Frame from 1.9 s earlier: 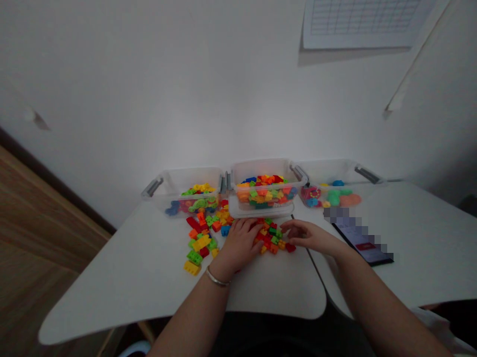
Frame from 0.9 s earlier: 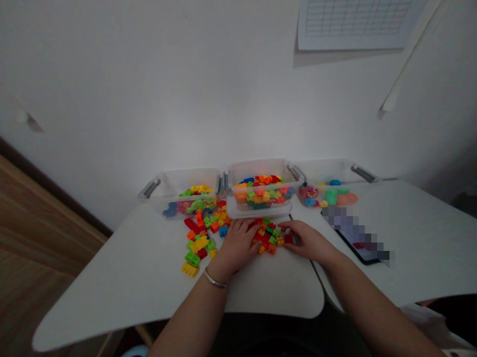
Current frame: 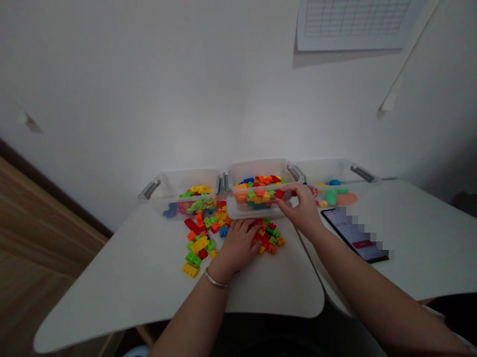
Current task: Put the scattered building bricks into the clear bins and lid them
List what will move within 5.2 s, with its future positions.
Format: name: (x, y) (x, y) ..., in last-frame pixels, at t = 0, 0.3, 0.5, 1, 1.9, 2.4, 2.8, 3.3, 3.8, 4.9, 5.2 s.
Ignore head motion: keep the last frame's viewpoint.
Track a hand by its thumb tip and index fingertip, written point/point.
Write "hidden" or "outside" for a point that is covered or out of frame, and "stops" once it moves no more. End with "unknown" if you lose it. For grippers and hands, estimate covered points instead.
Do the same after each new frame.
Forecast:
red brick: (279, 194) (268, 171) hidden hidden hidden hidden hidden hidden hidden hidden hidden
light green brick: (277, 233) (277, 233) (277, 233) (277, 233) (280, 227) (277, 226) (278, 226) (279, 219) (282, 176) hidden hidden
right hand: (278, 197)/(282, 193) (271, 174)/(275, 169) (267, 179)/(269, 174) (281, 210)/(276, 207) (283, 236)/(276, 223) (281, 231)/(275, 223) (279, 229)/(275, 225) (277, 221)/(277, 214) (283, 180)/(287, 179) (284, 239)/(277, 230) (286, 241)/(277, 232)

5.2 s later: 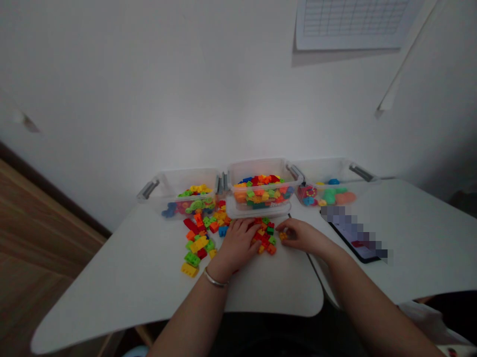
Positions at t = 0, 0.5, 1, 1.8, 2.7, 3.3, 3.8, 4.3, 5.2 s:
yellow-orange brick: (283, 236) (283, 234) (285, 215) hidden hidden hidden hidden hidden hidden
small red brick: (271, 225) (271, 225) (271, 225) (271, 225) (274, 225) (276, 225) (282, 216) (287, 180) hidden
right hand: (285, 241)/(276, 232) (283, 238)/(277, 233) (283, 219)/(281, 212) (270, 180)/(264, 178) (277, 230)/(265, 225) (279, 230)/(273, 225) (281, 222)/(280, 218) (286, 184)/(286, 177) (289, 196)/(284, 197)

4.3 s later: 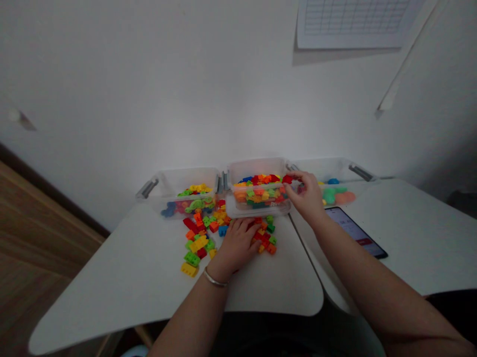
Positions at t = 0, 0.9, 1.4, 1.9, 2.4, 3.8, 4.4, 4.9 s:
right hand: (287, 183)/(287, 176) (290, 195)/(284, 196) (279, 224)/(270, 220) (282, 224)/(276, 220) (281, 226)/(274, 221) (280, 182)/(274, 177) (276, 226)/(270, 222) (276, 232)/(269, 225)

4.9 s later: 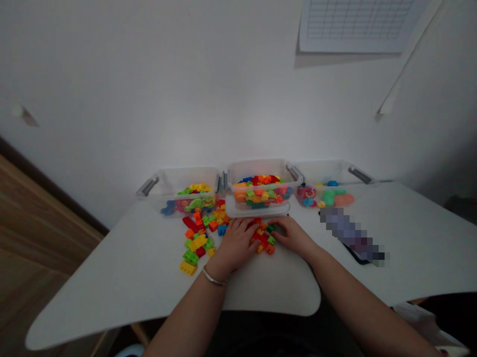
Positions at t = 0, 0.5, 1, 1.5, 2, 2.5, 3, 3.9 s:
dark green brick: (271, 229) (275, 224) (285, 168) (259, 179) stops
pile of colorful bricks: (209, 233) (209, 233) (209, 233) (209, 233) (209, 233) (231, 235) (221, 234) (233, 233)
left hand: (257, 239)/(260, 226) (257, 240)/(261, 226) (258, 239)/(262, 226) (257, 240)/(261, 226) (253, 232)/(254, 211) (222, 219)/(214, 207) (205, 219)/(207, 215) unknown
right hand: (274, 233)/(268, 225) (275, 226)/(276, 221) (285, 172)/(287, 165) (264, 172)/(263, 165) (272, 211)/(266, 201) (258, 243)/(251, 228) (227, 267)/(222, 244) (215, 284)/(207, 256)

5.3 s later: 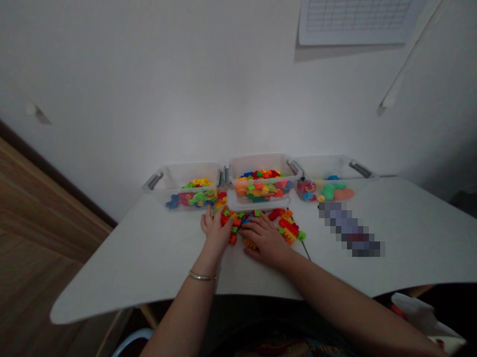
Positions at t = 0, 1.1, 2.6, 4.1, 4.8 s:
pile of colorful bricks: (242, 225) (257, 228) stops
small orange brick: hidden (290, 212) (279, 169) hidden hidden
left hand: (228, 218)/(225, 207) (255, 220)/(257, 210) (256, 226)/(257, 212) stops
right hand: (246, 248)/(239, 234) (292, 215)/(286, 209) (278, 171)/(276, 165) (288, 213)/(282, 208) (288, 214)/(284, 214)

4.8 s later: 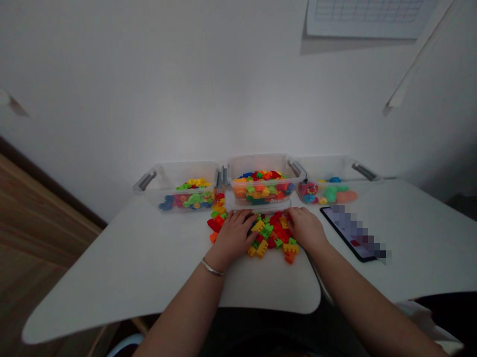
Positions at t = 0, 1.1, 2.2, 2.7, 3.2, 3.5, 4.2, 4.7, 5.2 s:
small flat yellow piece: hidden hidden hidden hidden (321, 267) (321, 267) (312, 251) (307, 241) (318, 172)
right hand: (290, 219)/(286, 219) (280, 170)/(280, 156) (277, 240)/(272, 222) (304, 232)/(299, 221) (298, 224)/(294, 224) (304, 220)/(300, 218) (306, 247)/(308, 248) (304, 239)/(309, 242) (318, 173)/(318, 172)

